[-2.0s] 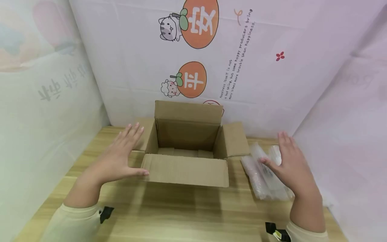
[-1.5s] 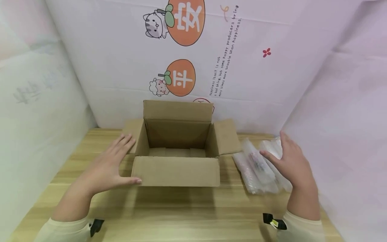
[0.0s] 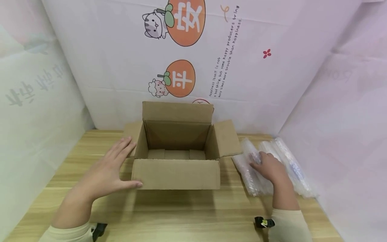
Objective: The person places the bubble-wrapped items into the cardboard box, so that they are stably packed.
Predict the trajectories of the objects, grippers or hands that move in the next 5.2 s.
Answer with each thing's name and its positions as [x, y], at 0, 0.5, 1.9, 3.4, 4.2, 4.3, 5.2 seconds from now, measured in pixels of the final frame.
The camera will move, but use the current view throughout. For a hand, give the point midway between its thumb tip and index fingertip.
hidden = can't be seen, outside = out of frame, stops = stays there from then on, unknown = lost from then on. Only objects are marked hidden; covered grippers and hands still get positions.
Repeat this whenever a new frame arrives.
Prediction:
bubble-wrapped item with pink and dark markings: [257, 162] [264, 151] [233, 104] [174, 135] [170, 145] [170, 146] hidden
right hand: [258, 160] [261, 147] [236, 106] [179, 135] [174, 145] [173, 144] [188, 122]

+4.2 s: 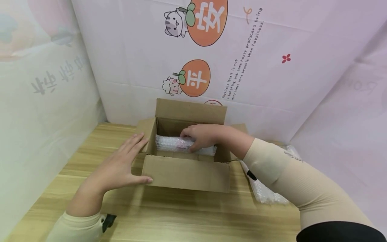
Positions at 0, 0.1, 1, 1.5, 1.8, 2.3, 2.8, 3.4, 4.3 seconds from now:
long bubble-wrapped blue item: [308, 162] [308, 162] [308, 162] [308, 162] [308, 162] [308, 162] [308, 162] [308, 162] [312, 177]
right hand: [188, 144] [187, 144] [205, 123] [248, 103] [271, 104] [295, 121] [304, 144] [303, 161] [305, 163]

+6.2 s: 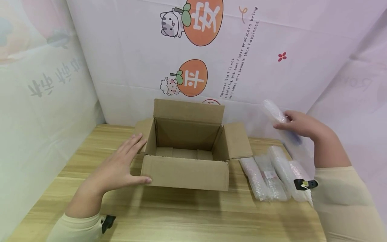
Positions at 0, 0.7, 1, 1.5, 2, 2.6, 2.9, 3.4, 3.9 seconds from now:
long bubble-wrapped blue item: [290, 131] [270, 121] [259, 116] [238, 116] [220, 117] [203, 119] [197, 123] [191, 128] [187, 153]
right hand: [280, 124] [261, 116] [251, 114] [233, 114] [214, 115] [201, 120] [194, 124] [188, 128] [186, 129]

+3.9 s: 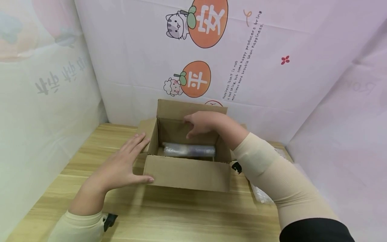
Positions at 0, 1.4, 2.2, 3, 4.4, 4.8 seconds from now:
thick white bubble-wrapped roll: [290, 171] [290, 171] [290, 171] [290, 171] [294, 171] [296, 166]
right hand: [189, 130] [257, 108] [289, 130] [290, 156] [290, 160] [290, 152]

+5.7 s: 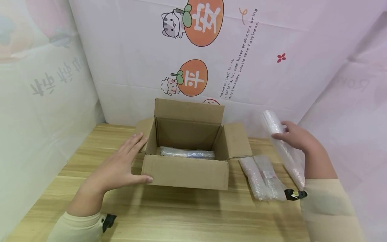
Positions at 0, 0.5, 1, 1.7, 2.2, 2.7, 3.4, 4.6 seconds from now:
thick white bubble-wrapped roll: [284, 142] [276, 128] [269, 121] [248, 107] [229, 110] [212, 112] [197, 122] [189, 133]
right hand: [280, 128] [273, 117] [265, 109] [246, 101] [225, 101] [208, 106] [192, 120] [186, 132]

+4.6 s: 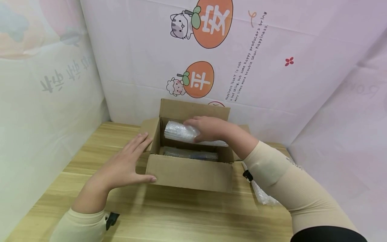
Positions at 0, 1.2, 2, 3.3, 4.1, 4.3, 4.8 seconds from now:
thick white bubble-wrapped roll: [195, 134] [194, 144] stops
right hand: [192, 133] [227, 110] [268, 111] [283, 154] [277, 170] stops

